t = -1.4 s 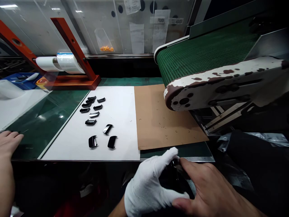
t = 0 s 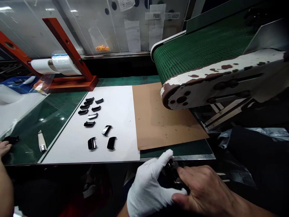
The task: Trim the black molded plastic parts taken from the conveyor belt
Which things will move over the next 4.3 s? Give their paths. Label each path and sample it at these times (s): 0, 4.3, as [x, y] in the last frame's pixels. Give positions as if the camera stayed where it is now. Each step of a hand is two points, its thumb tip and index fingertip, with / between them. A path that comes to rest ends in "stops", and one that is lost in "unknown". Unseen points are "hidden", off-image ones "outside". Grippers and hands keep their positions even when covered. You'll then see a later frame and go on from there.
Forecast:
glossy black plastic part: [169, 175] [111, 121]
left hand: [185, 196]/[171, 150] outside/[187, 197]

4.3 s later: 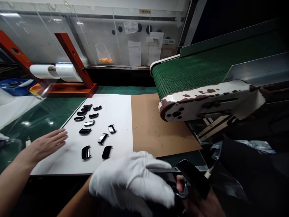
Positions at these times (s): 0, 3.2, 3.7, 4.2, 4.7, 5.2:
glossy black plastic part: hidden [174, 201] [158, 183] [156, 177] [144, 145] [143, 144]
glossy black plastic part: hidden hidden hidden [207, 176] [191, 174] [177, 179]
black plastic runner: hidden hidden hidden [200, 188] [209, 175] [192, 175]
slim trimming knife: hidden [195, 195] [209, 191] [225, 186] [216, 182] [205, 176]
left hand: outside/[182, 204] outside/[184, 200] [181, 206]/[169, 161] [181, 206]/[164, 155] [150, 147]/[147, 140] [199, 214]/[183, 150]

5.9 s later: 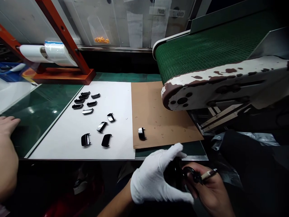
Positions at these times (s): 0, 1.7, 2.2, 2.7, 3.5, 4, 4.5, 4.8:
glossy black plastic part: [174, 174] [172, 177] [172, 179] [164, 183] [163, 186] [165, 187] [165, 187] [161, 188]
black plastic runner: [191, 174] [186, 169] hidden hidden hidden hidden hidden hidden
slim trimming knife: [208, 175] [194, 178] outside [231, 177] [174, 174] [172, 175] [170, 174] [169, 174]
left hand: [199, 208]/[184, 144] [171, 183]/[175, 167] [189, 201]/[182, 160] outside/[174, 154] [185, 206]/[163, 150] [186, 207]/[165, 151] [189, 208]/[168, 153] [116, 150]/[122, 132]
right hand: [186, 173]/[185, 185] [177, 174]/[176, 179] [259, 164]/[267, 176] [225, 166]/[216, 164] outside/[176, 187] outside/[165, 181] outside/[165, 182] outside/[164, 182]

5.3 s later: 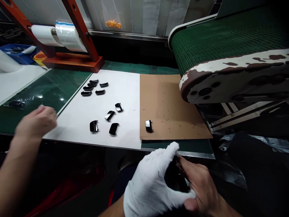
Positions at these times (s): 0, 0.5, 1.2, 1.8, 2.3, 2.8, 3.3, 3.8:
glossy black plastic part: [175, 176] [174, 173] [177, 181] [177, 178] [173, 174] [172, 169] [176, 173] [181, 178]
slim trimming knife: [181, 166] [180, 169] [186, 169] [184, 167] [180, 165] [179, 165] [197, 170] [221, 204]
left hand: [178, 170]/[173, 148] [192, 187]/[177, 143] [201, 216]/[178, 147] [192, 202]/[179, 145] [188, 190]/[176, 143] [185, 184]/[171, 141] [202, 214]/[176, 141] outside/[182, 146]
right hand: [194, 216]/[169, 166] [191, 205]/[173, 174] outside/[177, 169] outside/[177, 171] [187, 212]/[178, 170] [180, 202]/[180, 177] [216, 184]/[184, 171] [190, 191]/[186, 187]

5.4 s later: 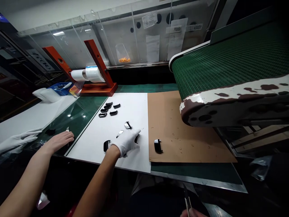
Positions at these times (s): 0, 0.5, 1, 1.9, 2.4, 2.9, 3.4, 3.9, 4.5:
glossy black plastic part: [158, 146] [159, 146] [159, 148] [185, 208] [185, 214] [187, 214] [191, 216] [192, 216] [193, 212]
slim trimming knife: hidden hidden [209, 191] [221, 201] [228, 191] [204, 201] [202, 198] [199, 195] [198, 192]
left hand: [142, 140]/[141, 135] [163, 148]/[162, 139] [165, 158]/[163, 133] outside/[193, 169] outside/[189, 169] outside/[188, 169] outside/[198, 173] outside/[196, 171] outside/[194, 169]

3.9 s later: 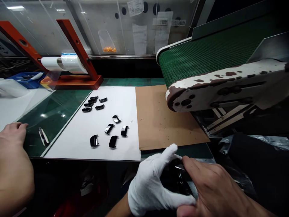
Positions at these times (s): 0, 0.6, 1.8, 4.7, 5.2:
left hand: [199, 204]/[178, 145] [198, 199]/[176, 146] [191, 194]/[173, 144] outside unknown
right hand: outside/[183, 177] outside/[182, 178] [181, 211]/[181, 179] unknown

